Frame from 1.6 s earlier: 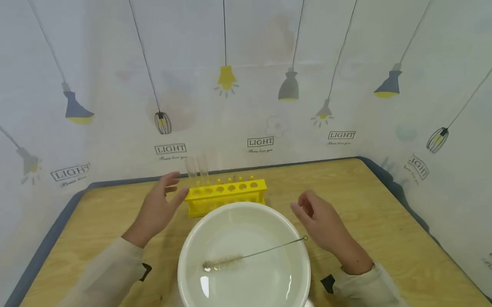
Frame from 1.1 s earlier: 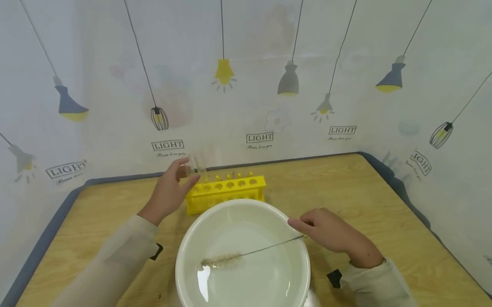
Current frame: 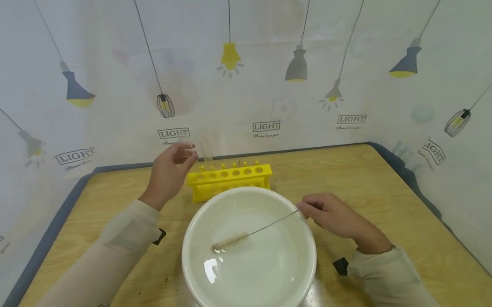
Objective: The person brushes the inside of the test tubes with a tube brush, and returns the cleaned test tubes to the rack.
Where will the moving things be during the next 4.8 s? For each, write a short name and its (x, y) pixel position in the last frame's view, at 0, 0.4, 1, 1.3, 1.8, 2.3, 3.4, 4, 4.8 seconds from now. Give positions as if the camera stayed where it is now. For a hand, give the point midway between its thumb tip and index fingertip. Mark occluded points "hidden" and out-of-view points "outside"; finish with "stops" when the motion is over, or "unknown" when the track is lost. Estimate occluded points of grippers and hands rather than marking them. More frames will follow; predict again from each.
clear glass test tube: (187, 153) (174, 147) (182, 191) (180, 207) (174, 221) (181, 223) (170, 228) (176, 230) (184, 225)
wire-handled tube brush: (260, 229) (263, 227) (269, 218) (272, 205) (280, 200) (283, 197) (270, 202) (258, 209) (248, 210)
left hand: (199, 151) (189, 154) (203, 187) (204, 197) (202, 204) (211, 213) (211, 215) (212, 218) (219, 215)
right hand: (297, 208) (304, 202) (317, 190) (328, 183) (336, 184) (337, 183) (321, 190) (310, 196) (301, 198)

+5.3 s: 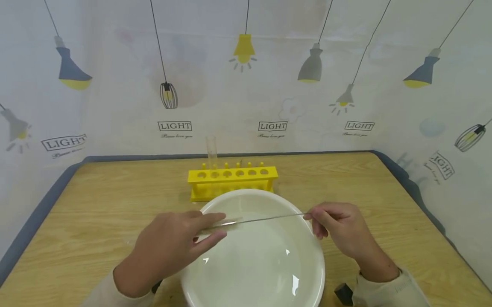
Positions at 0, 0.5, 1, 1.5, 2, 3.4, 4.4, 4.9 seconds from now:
clear glass test tube: (186, 231) (191, 233) (195, 235) (199, 232) (199, 229) (194, 229) (185, 229) (182, 229)
wire-handled tube brush: (248, 221) (243, 225) (241, 228) (237, 228) (238, 225) (250, 223) (250, 225) (254, 224)
left hand: (227, 224) (230, 224) (232, 226) (237, 228) (235, 225) (227, 225) (218, 226) (214, 229)
right hand: (306, 212) (301, 216) (299, 219) (294, 224) (301, 227) (311, 219) (309, 221) (312, 218)

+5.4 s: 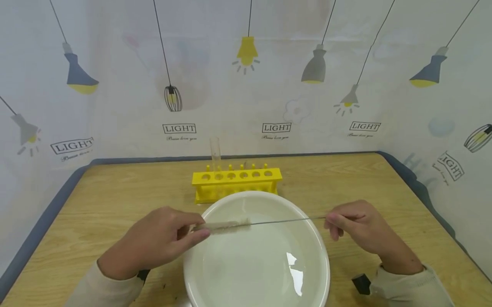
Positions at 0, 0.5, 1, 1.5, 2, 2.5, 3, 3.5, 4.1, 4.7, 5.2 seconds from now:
clear glass test tube: (181, 228) (178, 227) (182, 224) (178, 220) (179, 219) (177, 220) (179, 224) (182, 227) (189, 236) (187, 236) (198, 246)
wire-handled tube brush: (265, 223) (275, 219) (287, 215) (279, 216) (271, 218) (260, 221) (246, 225) (233, 230) (223, 237) (221, 237) (217, 249)
left hand: (208, 232) (206, 230) (209, 222) (211, 216) (212, 217) (213, 220) (216, 223) (218, 226) (223, 237) (222, 237) (234, 249)
right hand: (324, 219) (333, 215) (348, 211) (339, 211) (333, 214) (320, 217) (306, 227) (296, 238) (284, 248) (287, 248) (289, 262)

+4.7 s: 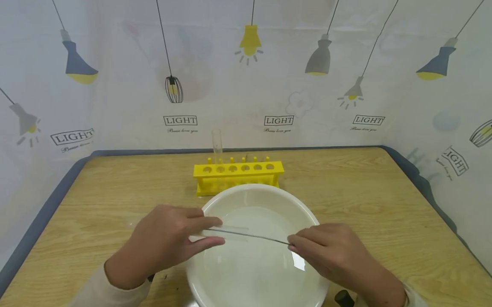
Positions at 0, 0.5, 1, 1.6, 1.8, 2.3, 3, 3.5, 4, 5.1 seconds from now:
clear glass test tube: (189, 229) (200, 239) (206, 239) (209, 236) (206, 234) (198, 230) (194, 224) (188, 225) (180, 225) (169, 226)
wire-handled tube brush: (223, 230) (218, 242) (224, 240) (237, 235) (240, 232) (247, 228) (257, 222) (259, 220) (257, 221) (244, 224)
left hand: (224, 230) (236, 242) (240, 241) (238, 235) (235, 232) (228, 230) (225, 224) (219, 223) (216, 224) (208, 227)
right hand: (289, 242) (291, 256) (303, 249) (311, 239) (313, 236) (318, 229) (329, 219) (330, 218) (330, 222) (312, 227)

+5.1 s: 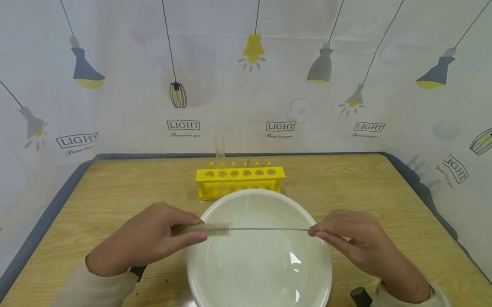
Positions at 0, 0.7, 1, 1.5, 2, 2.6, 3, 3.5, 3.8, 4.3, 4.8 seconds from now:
clear glass test tube: (172, 229) (173, 233) (174, 234) (180, 239) (191, 245) (200, 239) (199, 238) (191, 236) (186, 232) (171, 233) (163, 232)
wire-handled tube brush: (246, 229) (239, 232) (235, 232) (225, 241) (226, 244) (231, 240) (235, 239) (240, 235) (245, 234) (246, 231) (253, 230)
left hand: (210, 230) (210, 238) (210, 240) (213, 247) (226, 250) (229, 242) (227, 241) (219, 237) (216, 235) (205, 232) (199, 231)
right hand: (313, 232) (309, 234) (306, 237) (296, 247) (291, 255) (306, 247) (309, 244) (314, 237) (318, 235) (318, 231) (329, 228)

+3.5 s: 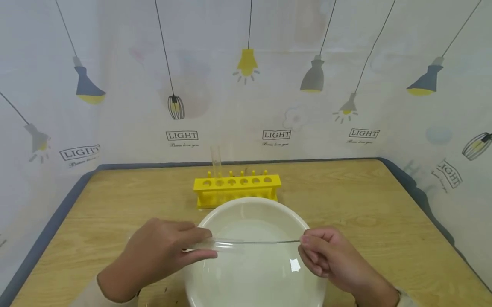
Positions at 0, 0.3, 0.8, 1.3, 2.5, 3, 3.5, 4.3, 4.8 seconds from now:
clear glass test tube: (187, 243) (182, 240) (168, 240) (160, 240) (151, 240) (147, 241) (154, 199) (188, 144) (199, 160)
wire-handled tube brush: (235, 242) (240, 241) (242, 238) (248, 237) (265, 232) (269, 228) (274, 231) stops
left hand: (214, 244) (211, 242) (201, 239) (196, 238) (186, 238) (178, 236) (165, 193) (201, 150) (208, 156)
right hand: (307, 243) (311, 241) (311, 237) (322, 234) (342, 227) (346, 223) (340, 223) (333, 222) (331, 224)

